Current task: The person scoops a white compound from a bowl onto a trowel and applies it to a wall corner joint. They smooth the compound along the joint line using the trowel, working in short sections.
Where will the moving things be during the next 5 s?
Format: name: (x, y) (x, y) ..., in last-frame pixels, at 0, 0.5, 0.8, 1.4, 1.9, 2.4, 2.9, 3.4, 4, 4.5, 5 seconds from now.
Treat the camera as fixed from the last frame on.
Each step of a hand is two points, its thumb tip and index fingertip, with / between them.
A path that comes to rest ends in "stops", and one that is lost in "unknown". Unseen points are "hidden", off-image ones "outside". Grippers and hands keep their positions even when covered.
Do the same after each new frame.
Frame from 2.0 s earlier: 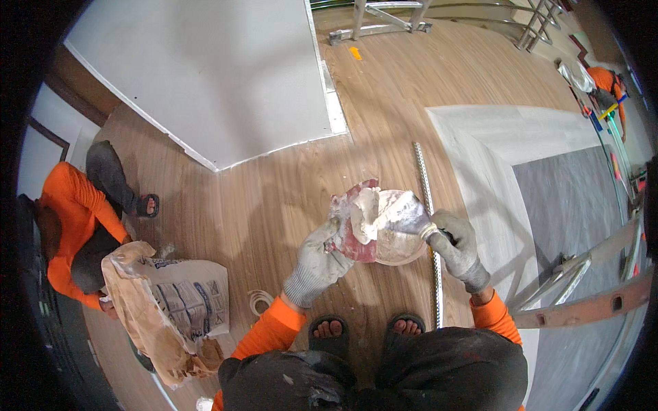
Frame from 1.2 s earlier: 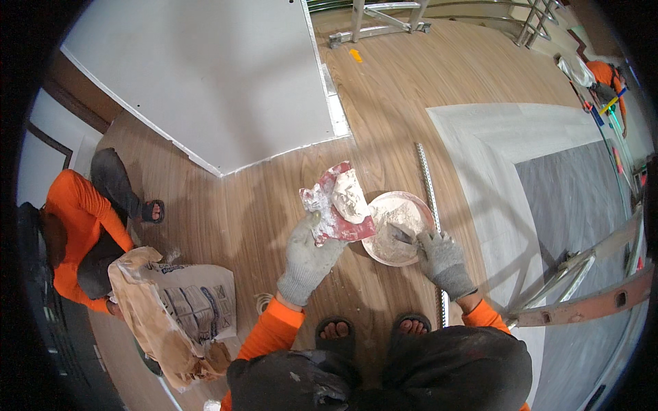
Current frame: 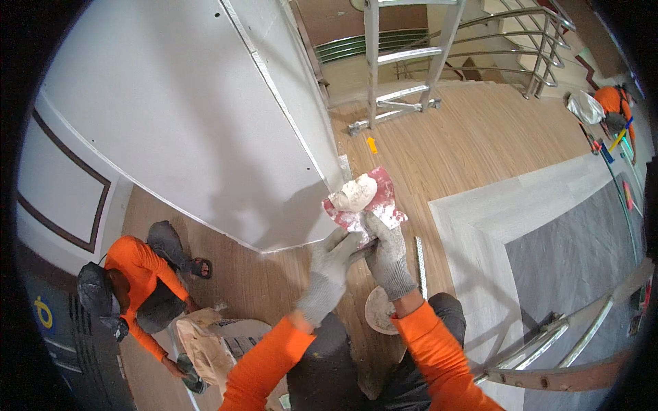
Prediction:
wide red plastering trowel: (364, 206) (354, 248) (355, 244) (345, 231) (330, 204) (379, 214) (375, 239) (355, 237) (363, 220) (350, 204) (342, 174)
left hand: (346, 240)/(351, 227) (256, 286)/(253, 267) (255, 289)/(255, 270) (267, 286)/(268, 271) (272, 283)/(271, 267) (269, 284)/(269, 269) (273, 280)/(276, 267) (270, 284)/(273, 272) (268, 285)/(271, 272) (266, 294)/(269, 276) (275, 284)/(278, 268)
right hand: (372, 218)/(364, 206) (353, 253)/(349, 248) (354, 248)/(353, 244) (341, 231)/(344, 230) (318, 207)/(318, 205) (374, 219)/(366, 220) (375, 240)/(372, 240) (354, 237)/(351, 236) (365, 223)/(360, 225) (355, 209)/(355, 216) (347, 180)/(354, 188)

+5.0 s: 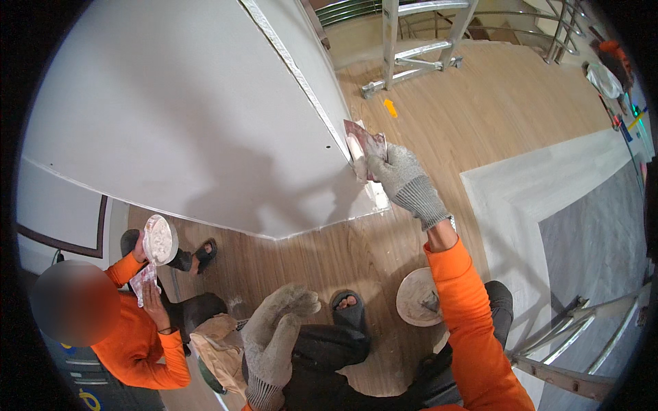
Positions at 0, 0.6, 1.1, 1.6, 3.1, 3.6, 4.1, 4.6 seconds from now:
wide red plastering trowel: (365, 149) (358, 165) (332, 155) (353, 180) (316, 69) (385, 131) (349, 170) outside
left hand: (290, 313)/(292, 287) (215, 267)/(215, 240) (215, 350)/(225, 340) (236, 364)/(246, 357) (223, 392)/(238, 390) (219, 388)/(235, 388) (213, 386)/(231, 390) (205, 384)/(224, 386)
right hand: (373, 157)/(382, 165) (337, 178)/(359, 165) (294, 189)/(310, 174) (354, 186)/(344, 185) (328, 99)/(331, 66) (371, 147)/(360, 147) (347, 173)/(334, 179) outside/(321, 5)

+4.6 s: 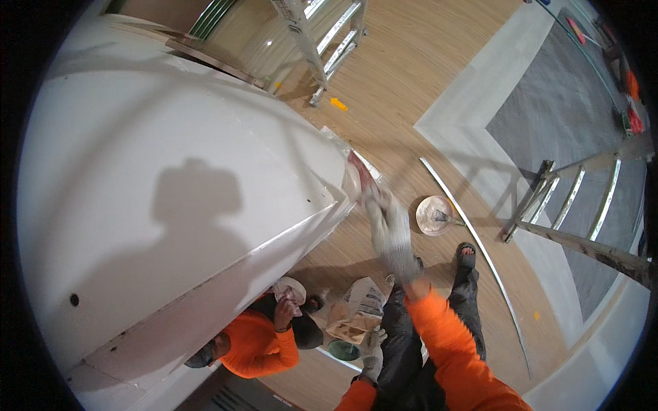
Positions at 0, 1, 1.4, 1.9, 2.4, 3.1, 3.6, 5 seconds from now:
wide red plastering trowel: (358, 176) (362, 211) (337, 220) (246, 284) (356, 211) (279, 253) (271, 266) (298, 288)
left hand: (374, 331)/(379, 327) (352, 336)/(357, 331) (347, 343)/(352, 338) (340, 338)/(345, 333) (342, 345)/(349, 341) unknown
right hand: (366, 206)/(360, 195) (365, 219)/(356, 228) (337, 233)/(334, 229) (239, 326)/(257, 291) (357, 209)/(346, 219) (258, 286)/(270, 272) (258, 308)/(272, 276) (346, 338)/(334, 322)

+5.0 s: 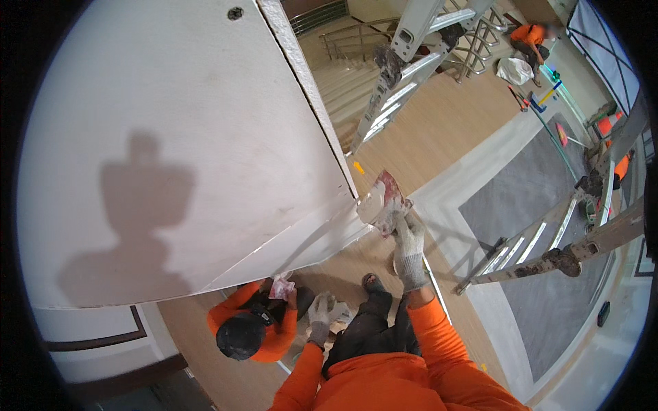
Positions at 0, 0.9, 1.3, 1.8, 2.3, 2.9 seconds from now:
wide red plastering trowel: (383, 202) (382, 213) (345, 191) (332, 161) (391, 182) (346, 175)
left hand: (323, 299)/(326, 295) (429, 236)/(399, 219) (388, 190)/(351, 188) (365, 171)/(356, 164) (435, 223)/(398, 198) (429, 219)/(383, 186)
right hand: (394, 215)/(386, 219) (394, 164)/(381, 201) (331, 139)/(336, 171) (321, 122)/(323, 124) (423, 166)/(406, 169) (361, 159)/(366, 160)

